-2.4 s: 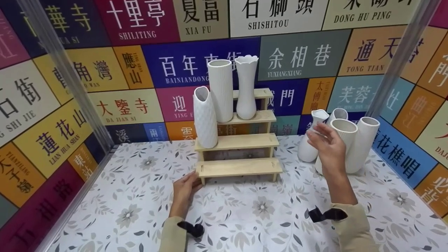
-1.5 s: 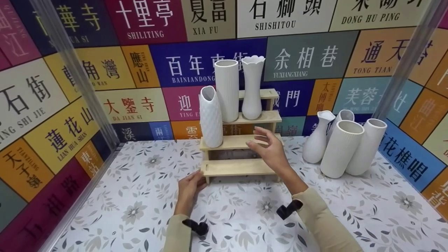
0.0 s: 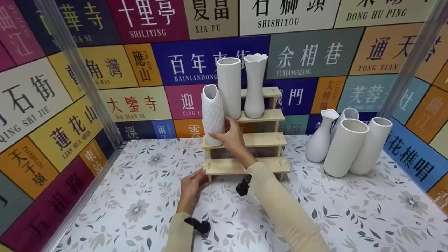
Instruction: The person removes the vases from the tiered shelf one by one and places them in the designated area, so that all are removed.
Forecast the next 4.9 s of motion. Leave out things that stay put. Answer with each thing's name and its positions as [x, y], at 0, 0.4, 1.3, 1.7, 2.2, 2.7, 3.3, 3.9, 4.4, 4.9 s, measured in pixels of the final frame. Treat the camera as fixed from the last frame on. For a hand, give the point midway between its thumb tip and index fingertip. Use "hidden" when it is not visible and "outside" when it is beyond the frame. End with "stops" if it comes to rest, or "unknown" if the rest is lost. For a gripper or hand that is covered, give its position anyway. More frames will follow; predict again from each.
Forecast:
white diamond-textured vase with slanted mouth: [213, 115] [213, 115] [235, 121] [260, 127] [290, 132] [309, 134] [312, 142] [312, 146] [315, 146] [316, 147]
right hand: [222, 122] [220, 121] [240, 128] [265, 134] [293, 139] [312, 140] [316, 148] [317, 153] [320, 151] [322, 152]

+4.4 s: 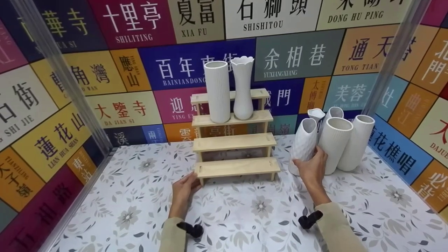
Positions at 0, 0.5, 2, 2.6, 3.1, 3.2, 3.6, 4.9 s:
right hand: [309, 149] [310, 150] [313, 149] [315, 148] [316, 140] [314, 138] [292, 130] [254, 100]

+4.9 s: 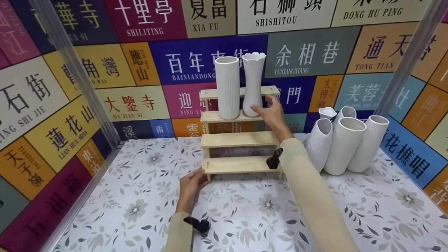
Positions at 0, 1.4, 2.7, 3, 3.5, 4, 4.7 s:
white vase with flared scalloped rim: [253, 85] [257, 87] [286, 116] [295, 124] [315, 140] [342, 152] [366, 161]
right hand: [264, 97] [260, 100] [289, 130] [298, 138] [316, 152] [339, 164] [361, 172]

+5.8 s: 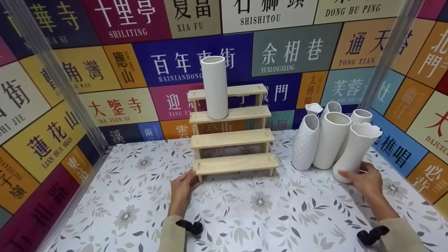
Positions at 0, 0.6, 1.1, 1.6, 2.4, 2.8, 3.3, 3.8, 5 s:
right hand: [353, 162] [353, 161] [352, 161] [360, 150] [316, 126] [281, 113] [255, 107] [233, 103] [224, 94]

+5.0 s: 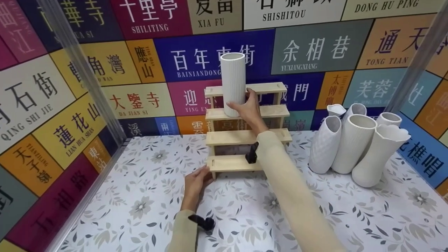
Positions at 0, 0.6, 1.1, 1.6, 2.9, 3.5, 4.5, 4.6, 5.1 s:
white ribbed cylindrical vase: [234, 84] [235, 85] [237, 88] [247, 100] [303, 132] [330, 148] [350, 162] [350, 163] [356, 162]
right hand: [242, 91] [240, 91] [242, 95] [251, 108] [308, 144] [334, 157] [354, 168] stops

